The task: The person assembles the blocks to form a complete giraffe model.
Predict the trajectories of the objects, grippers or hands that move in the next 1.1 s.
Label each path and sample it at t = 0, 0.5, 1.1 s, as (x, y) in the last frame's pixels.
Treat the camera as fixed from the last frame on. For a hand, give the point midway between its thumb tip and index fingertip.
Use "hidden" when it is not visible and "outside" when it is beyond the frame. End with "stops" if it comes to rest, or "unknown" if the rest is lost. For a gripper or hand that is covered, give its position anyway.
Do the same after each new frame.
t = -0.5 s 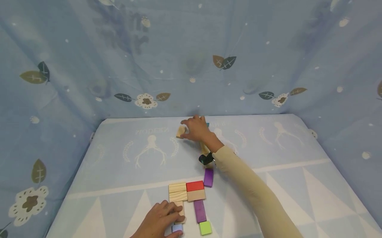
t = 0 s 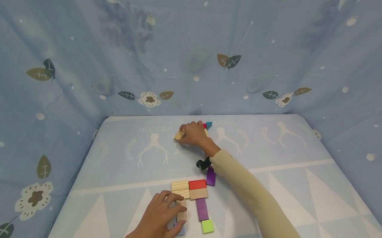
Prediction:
plain wooden rectangular block: (179, 135) (156, 174) hidden
left hand: (182, 215) (146, 180) unknown
right hand: (177, 137) (155, 173) unknown

